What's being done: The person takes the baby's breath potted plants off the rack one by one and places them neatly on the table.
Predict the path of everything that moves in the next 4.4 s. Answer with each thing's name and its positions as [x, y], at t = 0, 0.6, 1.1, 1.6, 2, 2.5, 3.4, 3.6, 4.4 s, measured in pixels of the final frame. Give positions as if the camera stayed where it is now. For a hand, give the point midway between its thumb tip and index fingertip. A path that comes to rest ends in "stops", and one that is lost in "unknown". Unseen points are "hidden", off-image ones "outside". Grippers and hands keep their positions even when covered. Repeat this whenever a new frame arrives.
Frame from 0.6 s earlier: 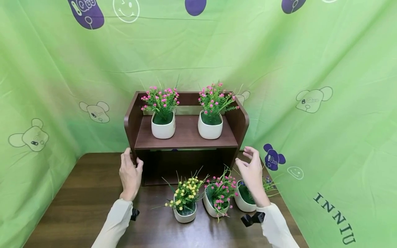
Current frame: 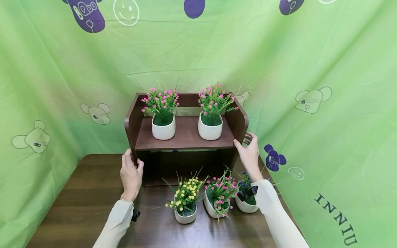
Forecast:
pink baby's breath plant in white pot: [163, 118] [163, 118] [163, 118] [163, 118] [163, 118] [163, 118] [163, 116] [161, 116] [152, 137]
left hand: [144, 155] [145, 155] [145, 154] [144, 154] [159, 151] [169, 133] [175, 122] [174, 123] [165, 143]

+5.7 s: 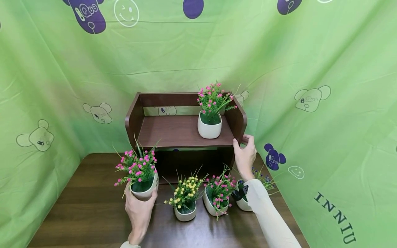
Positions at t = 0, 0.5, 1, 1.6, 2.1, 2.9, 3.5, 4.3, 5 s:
pink baby's breath plant in white pot: [142, 179] [146, 187] [151, 193] [153, 196] [153, 197] [154, 191] stops
left hand: [154, 185] [157, 193] [162, 200] [165, 204] [164, 205] [149, 203] [166, 168] [197, 144] [213, 130]

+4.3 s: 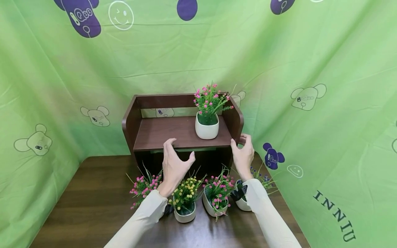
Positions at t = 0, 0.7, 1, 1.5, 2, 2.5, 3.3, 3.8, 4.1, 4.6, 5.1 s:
pink baby's breath plant in white pot: [208, 116] [208, 116] [208, 116] [209, 116] [208, 115] [209, 115] [206, 117] [201, 123] [193, 128] [182, 141] [163, 150]
left hand: [195, 145] [210, 130] [215, 127] [219, 123] [218, 122] [218, 122] [216, 124] [210, 129] [203, 135] [192, 150] [176, 160]

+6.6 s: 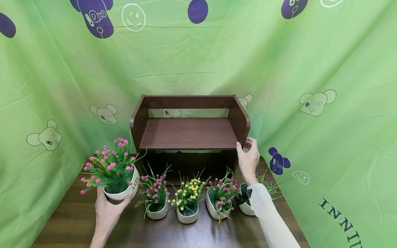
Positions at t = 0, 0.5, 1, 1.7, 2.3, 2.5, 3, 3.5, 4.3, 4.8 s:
pink baby's breath plant in white pot: [115, 177] [108, 181] [113, 187] [120, 194] [123, 196] [123, 196] stops
left hand: [131, 184] [123, 187] [126, 194] [130, 202] [133, 205] [134, 203] [135, 204] [135, 203] [135, 202] [127, 199]

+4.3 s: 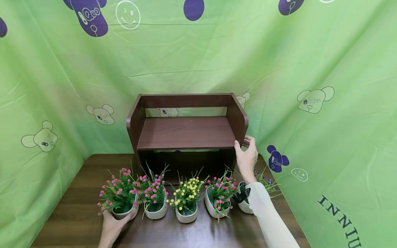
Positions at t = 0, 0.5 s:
left hand: [133, 203] [125, 200]

